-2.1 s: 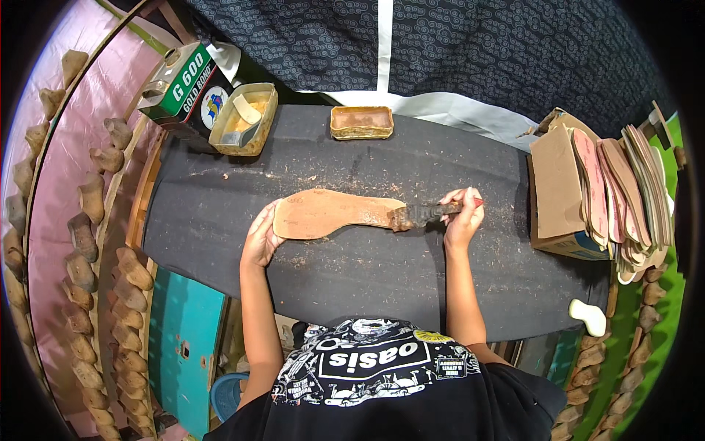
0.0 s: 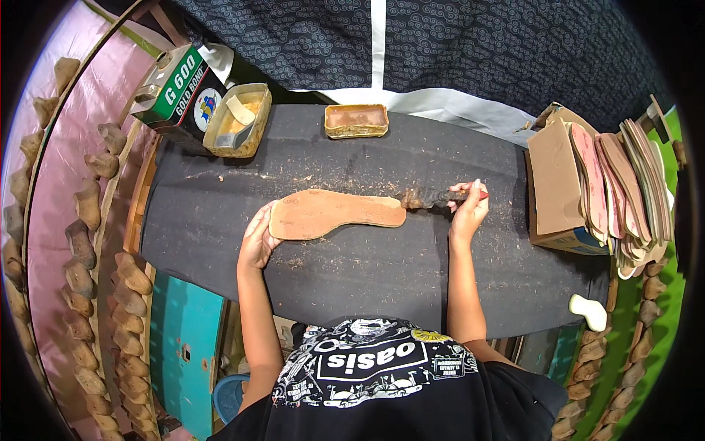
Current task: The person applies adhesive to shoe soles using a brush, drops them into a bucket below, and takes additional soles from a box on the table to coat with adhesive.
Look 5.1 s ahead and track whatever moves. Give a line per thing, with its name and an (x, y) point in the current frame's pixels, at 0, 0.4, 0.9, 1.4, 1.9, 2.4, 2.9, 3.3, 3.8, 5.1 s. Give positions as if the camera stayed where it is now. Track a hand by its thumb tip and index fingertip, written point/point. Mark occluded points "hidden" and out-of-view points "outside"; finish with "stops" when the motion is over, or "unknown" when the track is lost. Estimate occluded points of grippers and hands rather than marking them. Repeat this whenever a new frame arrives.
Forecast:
glue brush with red-tipped handle: (438, 197) (402, 196) (438, 195) (430, 199) (407, 198) (423, 199) (444, 197) (442, 200) (429, 198) (379, 115)
right hand: (480, 182)/(468, 187) (446, 185)/(432, 188) (481, 179)/(466, 186) (470, 179)/(457, 185) (449, 181)/(436, 187) (468, 181)/(454, 187) (488, 182)/(473, 186) (480, 181)/(468, 187) (471, 179)/(457, 186) (416, 108)/(404, 111)

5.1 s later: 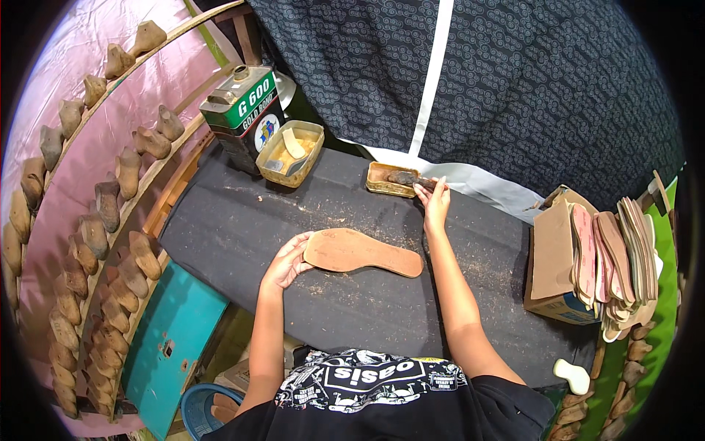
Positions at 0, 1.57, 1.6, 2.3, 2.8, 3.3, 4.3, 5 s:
tan shoe sole: (359, 251) (350, 250) (349, 253) (272, 386) (239, 420) (232, 413) stops
left hand: (305, 242)/(313, 235) (291, 249)/(299, 239) (288, 254)/(296, 243) (214, 411)/(219, 399) outside/(200, 429) (193, 440)/(199, 437) (259, 386)/(273, 376) (430, 324)/(446, 322)
right hand: (445, 179)/(434, 180) (448, 221)/(432, 223) (447, 228)/(426, 233) (324, 374)/(322, 392) (263, 422)/(271, 427) (265, 410)/(277, 403) (339, 388)/(329, 380) (505, 363)/(483, 354)

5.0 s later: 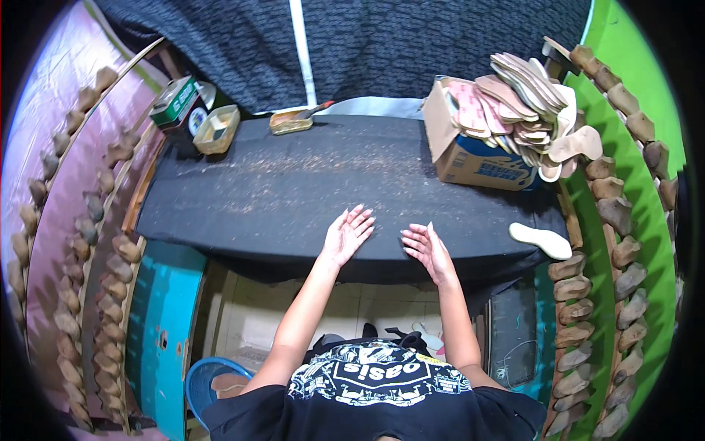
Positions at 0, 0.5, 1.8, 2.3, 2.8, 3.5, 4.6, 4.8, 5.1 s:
pink shoe sole with red print: (468, 108) (468, 108) (470, 107) (468, 106) (461, 102) (348, 130) (284, 182) stops
left hand: (346, 211)/(362, 207) (409, 138)/(425, 139) (432, 79)/(434, 91) (435, 74)/(452, 86) (417, 66)/(446, 81) (268, 125)/(306, 119) (231, 183)/(255, 182) (231, 183)/(254, 182) (238, 185)/(253, 183)
right hand: (432, 224)/(412, 227) (471, 155)/(488, 152) (466, 127)/(499, 126) (463, 128)/(496, 125) (467, 133)/(498, 123) (396, 173)/(408, 139) (333, 130)/(334, 134) (328, 116)/(335, 117) (326, 107)/(329, 108)

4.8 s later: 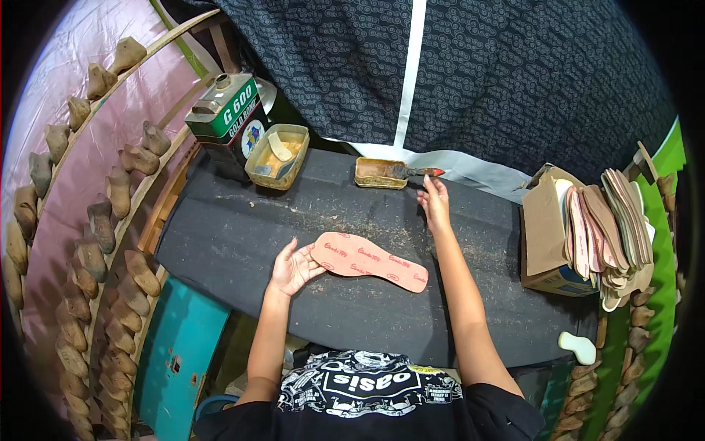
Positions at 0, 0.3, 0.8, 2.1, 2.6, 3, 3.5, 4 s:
glue brush with red-tipped handle: (410, 172) (409, 173) (410, 167) (366, 264) (387, 266) (386, 268) (363, 258) (412, 261)
left hand: (294, 239)/(322, 243) (303, 245)/(323, 247) (311, 250)/(326, 246) stops
right hand: (427, 178)/(429, 178) (427, 166)/(427, 166) (429, 164)/(428, 161) (399, 255)/(393, 254) (422, 257)/(418, 257) (419, 256)/(414, 257) (395, 248)/(389, 248) (445, 250)/(441, 250)

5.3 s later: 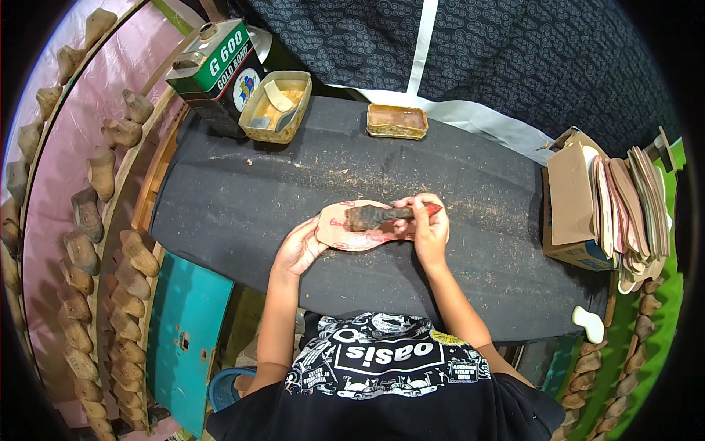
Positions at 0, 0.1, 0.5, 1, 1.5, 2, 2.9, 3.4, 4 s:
glue brush with red-tipped handle: (391, 214) (406, 216) (422, 209) (424, 215) (391, 201) (451, 217) (464, 219) (413, 214) (410, 220)
left hand: (316, 218)/(333, 213) (315, 218)/(333, 213) (316, 218)/(332, 213) (315, 221)/(331, 217) (317, 218)/(333, 214) (316, 219)/(332, 213) (313, 217)/(330, 210) (312, 215)/(328, 202) (301, 213)/(322, 205)
right hand: (419, 202)/(414, 200) (435, 203)/(431, 202) (450, 195)/(446, 197) (450, 202)/(447, 203) (419, 191)/(416, 189) (481, 203)/(475, 206) (493, 206)/(488, 209) (442, 204)/(437, 202) (435, 211)/(433, 210)

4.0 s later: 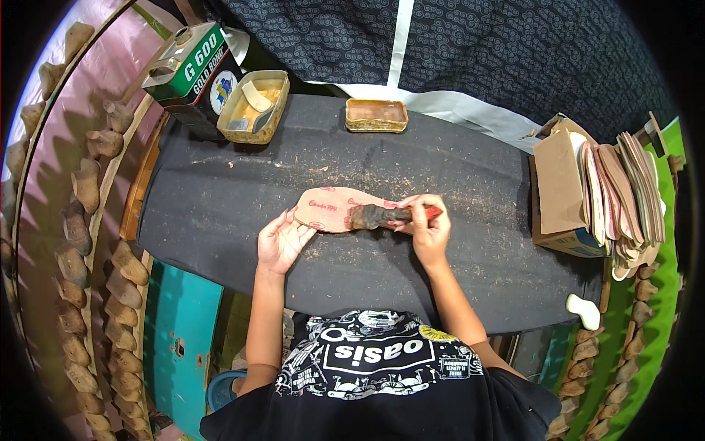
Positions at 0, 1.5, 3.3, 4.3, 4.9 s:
glue brush with red-tipped handle: (392, 215) (420, 208) (459, 209) (468, 210) (445, 217)
left hand: (283, 212)/(304, 204) (271, 206)/(307, 199) stops
right hand: (417, 205)/(415, 204) (454, 200)/(446, 199) (491, 199)/(484, 199) (500, 202)/(493, 203) (480, 201)/(472, 203)

